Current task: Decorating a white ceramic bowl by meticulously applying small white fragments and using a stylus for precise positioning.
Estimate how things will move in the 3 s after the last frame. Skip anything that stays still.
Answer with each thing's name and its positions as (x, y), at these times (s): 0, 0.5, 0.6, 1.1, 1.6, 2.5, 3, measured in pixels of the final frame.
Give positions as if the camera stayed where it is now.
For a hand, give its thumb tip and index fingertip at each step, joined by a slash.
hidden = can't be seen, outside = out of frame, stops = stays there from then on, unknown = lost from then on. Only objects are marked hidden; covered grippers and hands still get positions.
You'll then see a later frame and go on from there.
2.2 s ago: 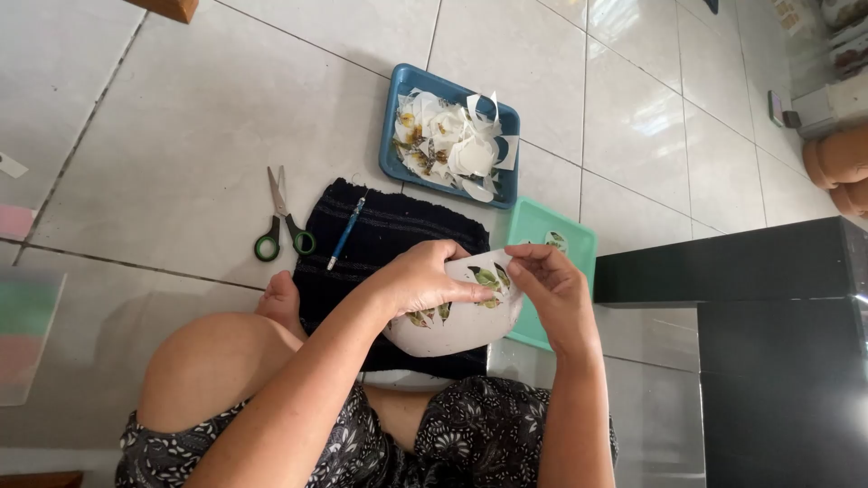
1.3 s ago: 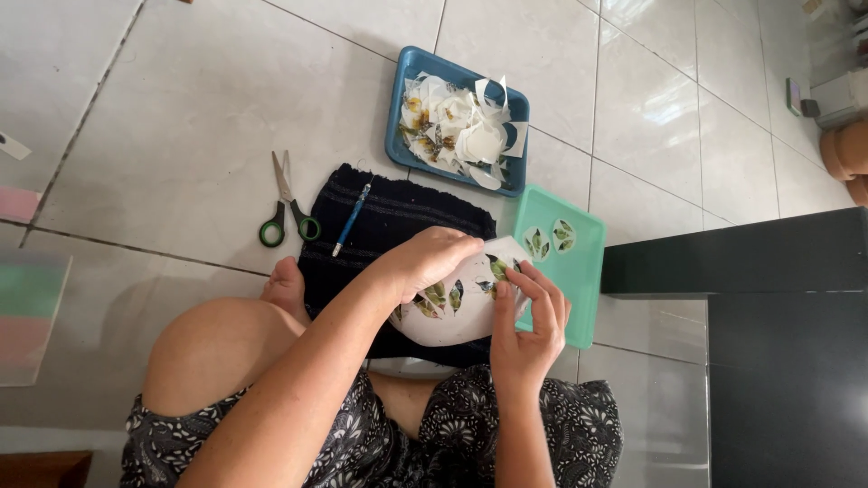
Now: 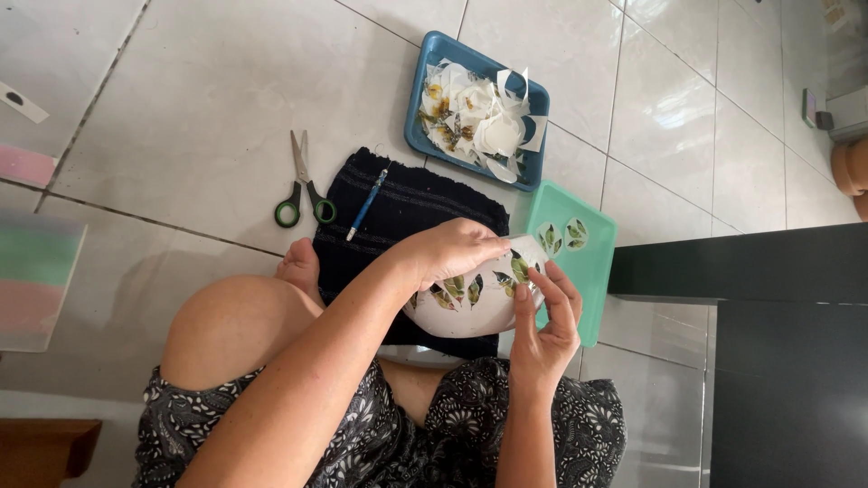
left hand: (505, 244)/(492, 269) (510, 246)/(497, 254) (515, 246)/(500, 254) (517, 283)/(504, 257) (518, 271)/(502, 256) (521, 267)/(501, 263) (514, 274)/(496, 267)
right hand: (517, 291)/(526, 275) (514, 286)/(527, 271) (515, 286)/(528, 271) (529, 288)/(537, 273) (522, 290)/(534, 274) (539, 300)/(548, 278) (515, 302)/(528, 282)

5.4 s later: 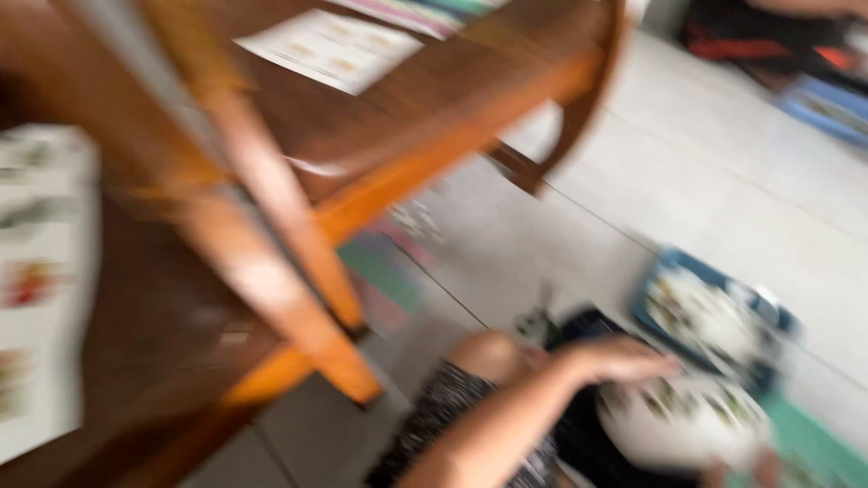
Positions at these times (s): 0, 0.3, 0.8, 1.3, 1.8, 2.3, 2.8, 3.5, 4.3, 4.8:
white ceramic bowl with leaf decals: (682, 422) (672, 418) (654, 411) (644, 413) (642, 410) (641, 411) (641, 411) (641, 414) (628, 396) (623, 394)
left hand: (676, 362)/(673, 374) (666, 388)/(661, 387) (678, 368)/(663, 394) (666, 399)/(643, 406) (669, 398)/(643, 404) (671, 401)/(641, 405) (673, 413)/(642, 403) (675, 407)/(644, 409) (644, 361)/(606, 370) (612, 346)/(603, 352)
right hand: (716, 471)/(761, 467) (724, 470)/(757, 452) (689, 456)/(727, 440) (662, 437)/(693, 447) (671, 436)/(694, 445) (671, 435)/(692, 448) (666, 430)/(687, 448) (681, 431)/(689, 453) (594, 419)/(650, 421) (570, 402)/(616, 400)

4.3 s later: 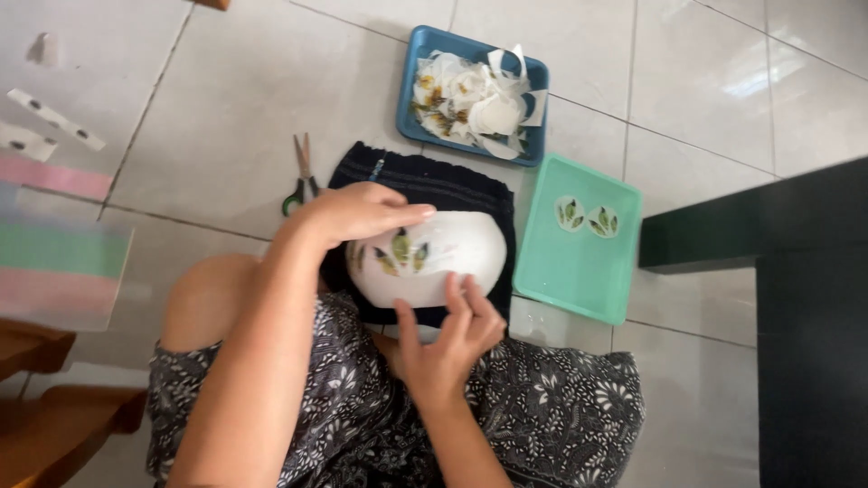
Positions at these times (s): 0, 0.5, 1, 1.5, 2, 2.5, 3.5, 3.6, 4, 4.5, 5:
white ceramic bowl with leaf decals: (426, 258) (421, 258) (456, 243) (503, 247) (478, 251) (464, 257) (457, 267) (457, 261) (459, 250) (464, 239) (460, 237)
left hand: (429, 212)/(401, 234) (390, 210)/(390, 216) (430, 170)/(429, 201) (496, 251)/(504, 251) (506, 239)/(506, 216) (489, 265)/(478, 226) (469, 236)/(463, 231) (470, 233)/(461, 227) (472, 222)/(460, 219) (475, 217)/(466, 214) (470, 213)/(463, 211)
right hand: (401, 299)/(451, 278) (369, 295)/(410, 275) (456, 269)/(503, 241) (574, 260)/(578, 229) (550, 264)/(557, 231) (518, 261)/(532, 244) (544, 260)/(534, 244) (564, 260)/(550, 237) (561, 277)/(544, 255) (566, 272)/(550, 254) (568, 272)/(552, 255)

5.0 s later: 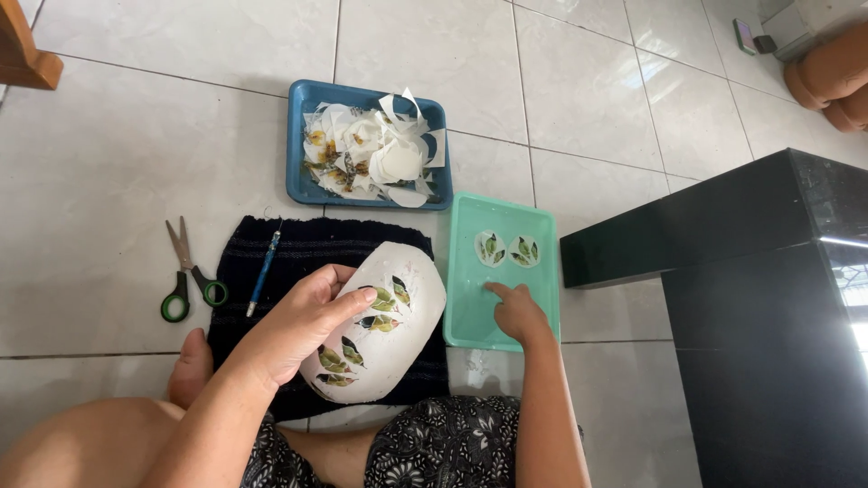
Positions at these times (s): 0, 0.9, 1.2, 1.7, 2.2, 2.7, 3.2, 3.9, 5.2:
left hand: (378, 297)/(373, 287) (371, 298)/(376, 293) (370, 297)/(376, 293) (372, 298)/(375, 294) (381, 296)/(378, 288) (381, 296)/(384, 286) stops
right hand: (508, 305)/(490, 286) (508, 312)/(490, 285) (508, 312)/(489, 287) (501, 310)/(487, 285) (505, 278)/(518, 288) (417, 327)/(418, 304) (409, 332)/(412, 303) (423, 321)/(416, 305) (463, 305)/(444, 301)

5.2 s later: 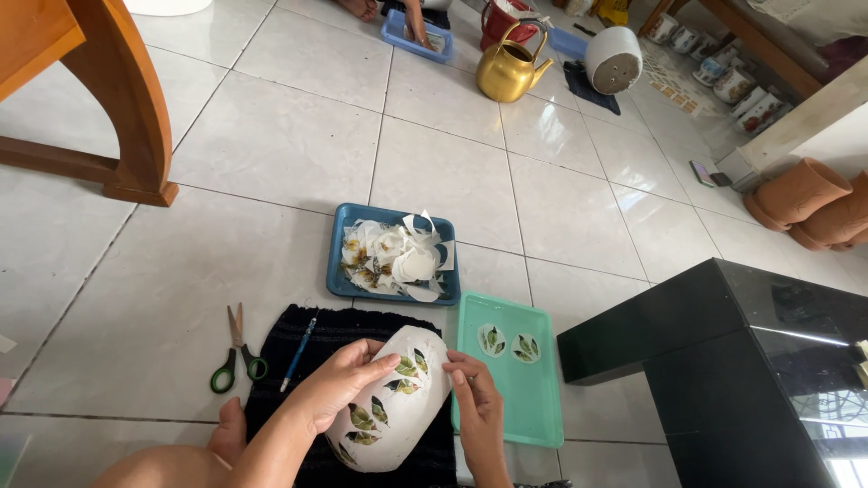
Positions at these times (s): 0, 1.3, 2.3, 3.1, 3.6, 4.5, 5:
right hand: (457, 375)/(442, 372) (445, 382)/(444, 374) (447, 383)/(448, 377) (449, 384)/(453, 377) (443, 391)/(454, 375) (437, 393)/(455, 375) (439, 385)/(459, 370)

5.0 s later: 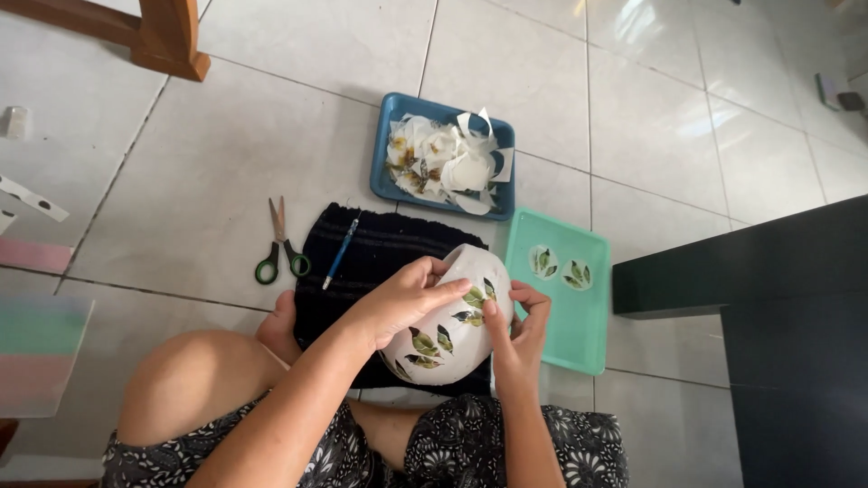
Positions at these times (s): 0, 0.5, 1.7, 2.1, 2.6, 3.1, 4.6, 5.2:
left hand: (461, 286)/(457, 284) (467, 286)/(463, 290) (470, 300)/(469, 297) (466, 288)/(464, 296) (452, 277)/(455, 276) (464, 272)/(456, 279) (463, 274)/(449, 283) (462, 280)/(450, 283)
right hand: (492, 308)/(513, 296) (502, 299)/(511, 289) (488, 298)/(505, 289) (505, 302)/(503, 288) (486, 307)/(500, 273) (490, 296)/(500, 275) stops

